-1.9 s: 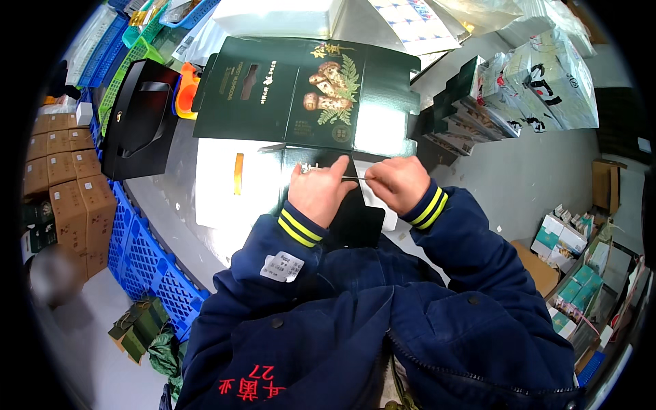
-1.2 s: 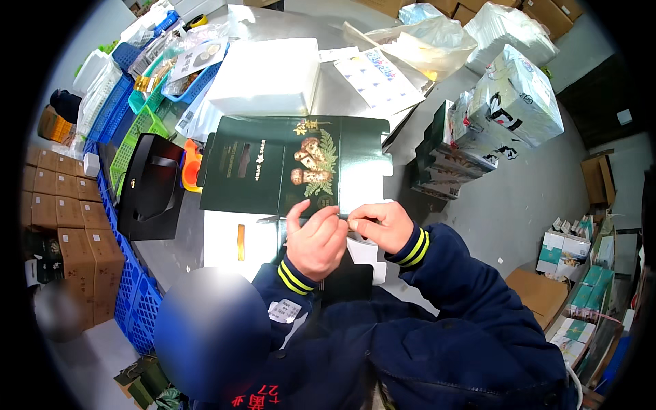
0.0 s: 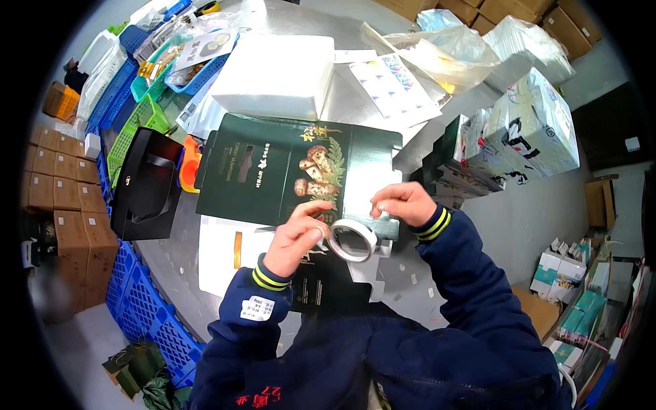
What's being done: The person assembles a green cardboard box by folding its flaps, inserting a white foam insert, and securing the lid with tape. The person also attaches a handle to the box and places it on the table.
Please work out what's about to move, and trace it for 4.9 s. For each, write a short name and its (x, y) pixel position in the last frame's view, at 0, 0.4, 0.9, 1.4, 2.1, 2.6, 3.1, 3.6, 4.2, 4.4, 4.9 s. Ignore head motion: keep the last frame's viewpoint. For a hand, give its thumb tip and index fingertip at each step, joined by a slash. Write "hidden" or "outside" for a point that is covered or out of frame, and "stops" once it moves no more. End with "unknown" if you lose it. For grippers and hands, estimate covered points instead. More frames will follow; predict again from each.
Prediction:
white double-sided tape roll: (352, 240) (364, 263) (363, 265) (350, 123) (350, 123) hidden hidden hidden hidden hidden hidden
white strip of tape: hidden (322, 272) (318, 258) (310, 244) (307, 247) (340, 234) (319, 223) (305, 223) stops
left hand: (323, 234)/(331, 237) (314, 250)/(321, 250) (310, 241)/(317, 240) (292, 243)/(298, 231) (289, 249)/(290, 239) (289, 234)/(289, 227) (282, 223)/(287, 210) (279, 223)/(282, 214) (279, 218)/(284, 214) unknown
right hand: (380, 206)/(369, 201) (361, 233)/(374, 211) (378, 259)/(383, 256) (352, 205)/(352, 198) (331, 255)/(332, 253) (364, 244)/(359, 243) (330, 230)/(330, 229) (322, 227)/(322, 229) (321, 225)/(320, 226) (318, 224)/(318, 226) (316, 227)/(314, 226)

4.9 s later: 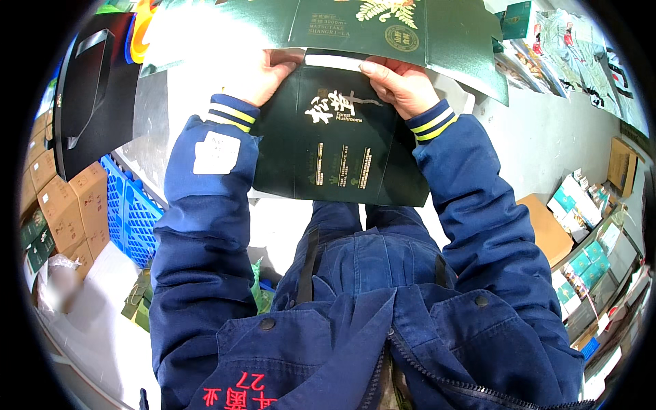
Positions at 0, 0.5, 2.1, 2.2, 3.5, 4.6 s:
green cardboard gift box: (328, 69) (328, 68) (334, 65) (333, 65) (332, 65) (353, 58)
white strip of tape: (334, 61) (333, 61) (334, 63) (334, 62) (321, 61) (370, 70)
right hand: (367, 66)/(359, 67) (365, 66)/(358, 67) (365, 71)/(374, 65) (365, 70)/(374, 65) (335, 51)/(347, 44) (384, 63)/(396, 71)

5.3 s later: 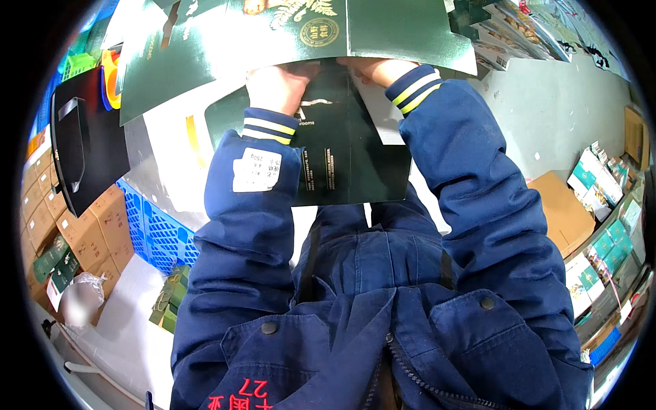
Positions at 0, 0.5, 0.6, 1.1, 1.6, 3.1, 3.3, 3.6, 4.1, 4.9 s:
green cardboard gift box: (308, 57) (306, 57) (305, 57) (306, 57) (309, 55) (307, 56) (308, 57) (307, 57) (306, 59) (290, 69)
white strip of tape: (316, 66) (313, 67) (313, 67) hidden hidden hidden hidden (306, 70) (304, 71) (138, 197)
left hand: (317, 66)/(301, 51) (310, 66)/(297, 50) (305, 71)/(297, 58) (319, 75)/(311, 67) (312, 76)/(307, 67) (318, 77)/(312, 66) (316, 77)/(310, 70) (301, 77)/(296, 71) (319, 78)/(297, 65) (140, 168)/(142, 174)
right hand: (332, 53)/(347, 58) (331, 53)/(344, 51) (331, 53)/(343, 51) (332, 47)/(343, 50) (333, 43)/(345, 49) (330, 44)/(344, 47) (332, 48)/(339, 45) (332, 50)/(340, 47) (327, 46)/(340, 48) (337, 58)/(350, 70)

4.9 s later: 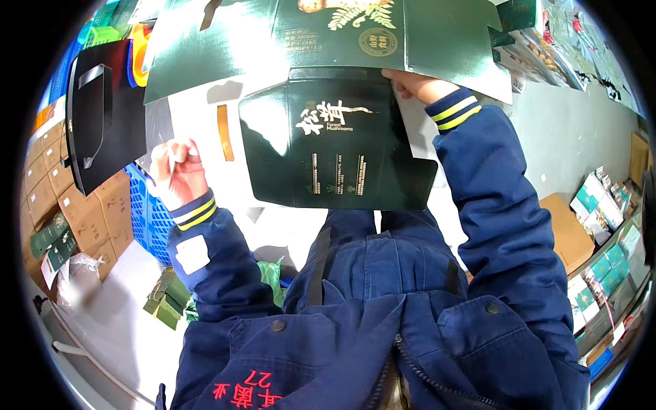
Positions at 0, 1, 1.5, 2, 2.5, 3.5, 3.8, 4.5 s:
green cardboard gift box: (333, 72) (324, 79) (326, 83) (327, 84) (329, 85) (312, 79) (314, 78) (302, 67)
left hand: (167, 149)/(168, 157) (287, 103)/(255, 84) (289, 95)/(255, 74) (290, 95)/(269, 65) (295, 95)/(287, 76) (300, 94)/(291, 76) (302, 92)/(293, 74) (304, 75)/(277, 66)
right hand: (381, 68)/(392, 81) (420, 76)/(415, 72) (414, 86)/(413, 85) (410, 89)/(412, 90) (411, 86)/(414, 95) (334, 84)/(357, 83) (365, 87)/(395, 90) (323, 76)/(351, 74)

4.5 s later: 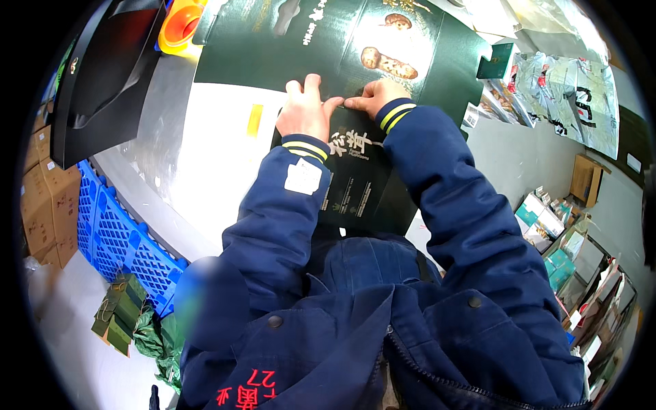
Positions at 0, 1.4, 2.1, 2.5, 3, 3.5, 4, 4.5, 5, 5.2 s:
green cardboard gift box: (333, 90) (357, 87) (357, 87) (366, 107) (461, 161) (573, 360) (617, 330) hidden hidden hidden
left hand: (338, 98)/(316, 83) (482, 142)/(482, 114) (288, 214)/(264, 227) (326, 212)/(321, 200) (414, 245)/(418, 229) unknown
right hand: (349, 102)/(368, 105) (510, 115)/(502, 109) (464, 72)/(458, 75) (466, 99)/(447, 98) (537, 185)/(523, 162) unknown

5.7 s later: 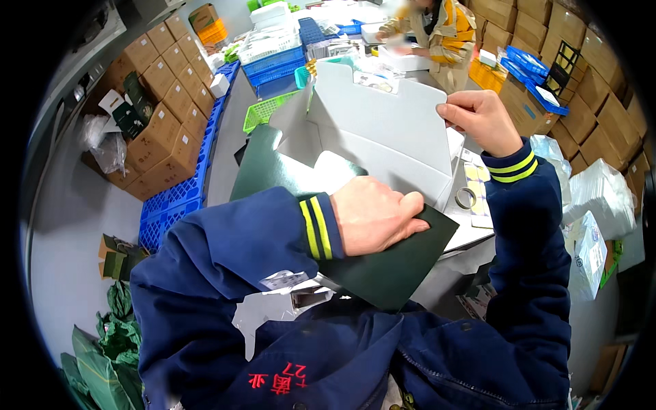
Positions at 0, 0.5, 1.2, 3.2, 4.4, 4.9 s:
green cardboard gift box: (346, 184) (341, 161) (334, 173) (324, 205) (331, 205) (330, 193)
left hand: (421, 230)/(401, 210) (412, 194)/(390, 183) (398, 191)/(375, 183) (217, 215)/(188, 198) (232, 214)/(234, 197) (259, 213)/(257, 184)
right hand: (443, 107)/(452, 119) (425, 85)/(427, 86) (453, 141)/(451, 109) (421, 168)/(423, 172) (407, 191)/(422, 162) (425, 180)/(416, 144)

